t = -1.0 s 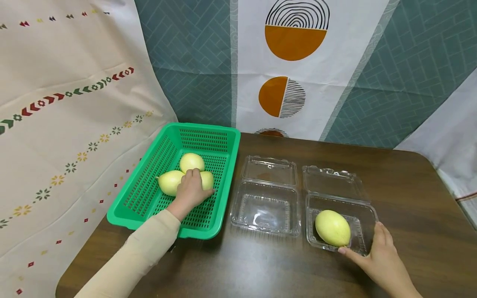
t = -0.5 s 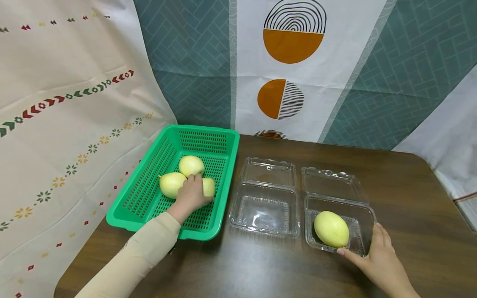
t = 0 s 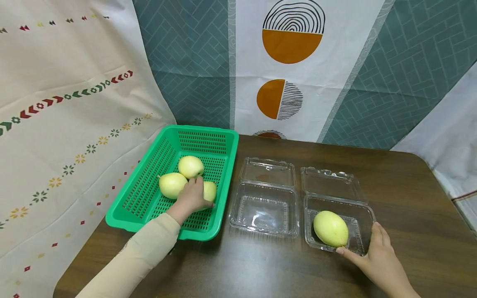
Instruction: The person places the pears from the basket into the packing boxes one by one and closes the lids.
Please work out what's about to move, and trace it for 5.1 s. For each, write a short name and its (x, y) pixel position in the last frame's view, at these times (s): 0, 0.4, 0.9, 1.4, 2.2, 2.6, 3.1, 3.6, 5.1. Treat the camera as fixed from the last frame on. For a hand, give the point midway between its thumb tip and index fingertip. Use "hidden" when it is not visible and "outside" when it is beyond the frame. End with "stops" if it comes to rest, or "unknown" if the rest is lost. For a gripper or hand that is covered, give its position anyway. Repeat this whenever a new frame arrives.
yellow pear: (206, 193) (205, 196) (206, 198) (205, 197) (201, 191) (199, 184) (201, 181) (201, 183) (233, 184)
left hand: (205, 195) (206, 197) (206, 198) (205, 200) (201, 191) (198, 184) (200, 181) (199, 182) (233, 183)

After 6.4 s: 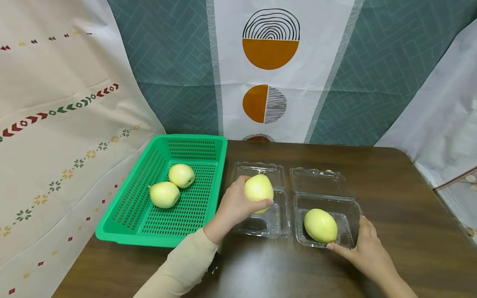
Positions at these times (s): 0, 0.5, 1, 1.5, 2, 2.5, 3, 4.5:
yellow pear: (259, 192) (272, 198) (285, 204) (301, 210) (303, 212) (308, 212) (312, 213) (318, 222)
left hand: (259, 191) (272, 196) (287, 203) (301, 209) (303, 211) (310, 211) (314, 211) (318, 226)

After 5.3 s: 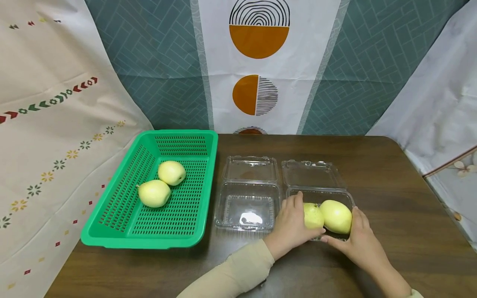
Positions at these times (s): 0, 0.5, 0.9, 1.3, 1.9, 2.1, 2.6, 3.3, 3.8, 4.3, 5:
left hand: (311, 212) (308, 209) (308, 206) (306, 199) (300, 190) (299, 187) (298, 183) (297, 174) (294, 166) (297, 161) (297, 158)
right hand: (337, 224) (337, 224) (337, 223) (347, 212) (353, 187) (350, 183) (348, 181) (345, 183) (351, 178) (359, 174) (369, 172)

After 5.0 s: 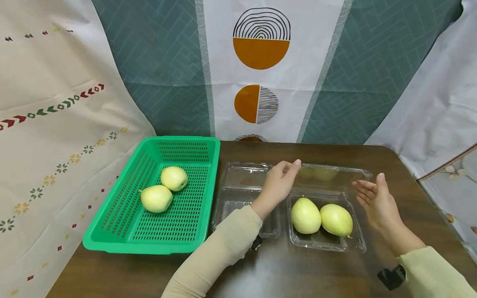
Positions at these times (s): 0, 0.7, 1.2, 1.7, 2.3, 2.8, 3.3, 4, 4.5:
clear plastic clamshell box: (327, 209) (330, 212) (329, 213) (329, 215) (329, 218) (328, 219) stops
left hand: (298, 165) (299, 174) (299, 178) (291, 181) (292, 199) (295, 212) (299, 224) (302, 235) (298, 236)
right hand: (367, 179) (368, 184) (369, 187) (371, 197) (373, 210) (370, 221) (369, 226) (365, 229) (360, 229)

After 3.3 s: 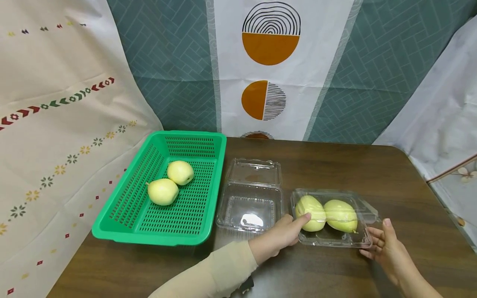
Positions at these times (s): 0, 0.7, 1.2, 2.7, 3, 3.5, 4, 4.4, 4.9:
yellow pear: (311, 214) (311, 214) (311, 214) (311, 214) (311, 214) (311, 212) (315, 208) (319, 207) (326, 207)
yellow pear: (341, 216) (341, 216) (341, 216) (341, 216) (341, 216) (339, 210) (344, 208) (348, 209) (355, 211)
clear plastic clamshell box: (332, 219) (333, 219) (331, 218) (329, 217) (329, 217) (330, 216) (335, 213) (339, 213) (346, 214)
left hand: (304, 222) (306, 234) (302, 234) (311, 246) (310, 246) (311, 244) (313, 236) (316, 235) (321, 235)
right hand: (375, 227) (372, 230) (366, 230) (363, 235) (363, 234) (363, 234) (368, 235) (373, 235) (381, 237)

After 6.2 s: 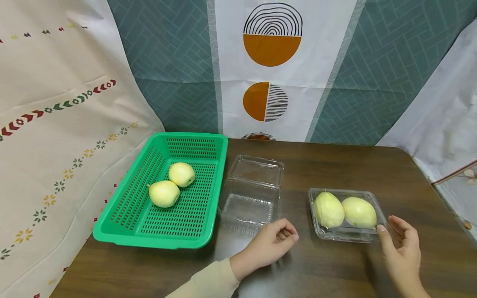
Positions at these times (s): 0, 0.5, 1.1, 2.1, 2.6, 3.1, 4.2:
clear plastic clamshell box: (252, 195) (252, 195) (252, 195) (252, 195) (253, 197) (253, 197) (269, 199)
left hand: (296, 240) (275, 229) (250, 217) (236, 209) (237, 210) (238, 212) (256, 221)
right hand: (384, 221) (364, 220) (330, 215) (280, 218) (274, 222) (273, 224) (292, 222)

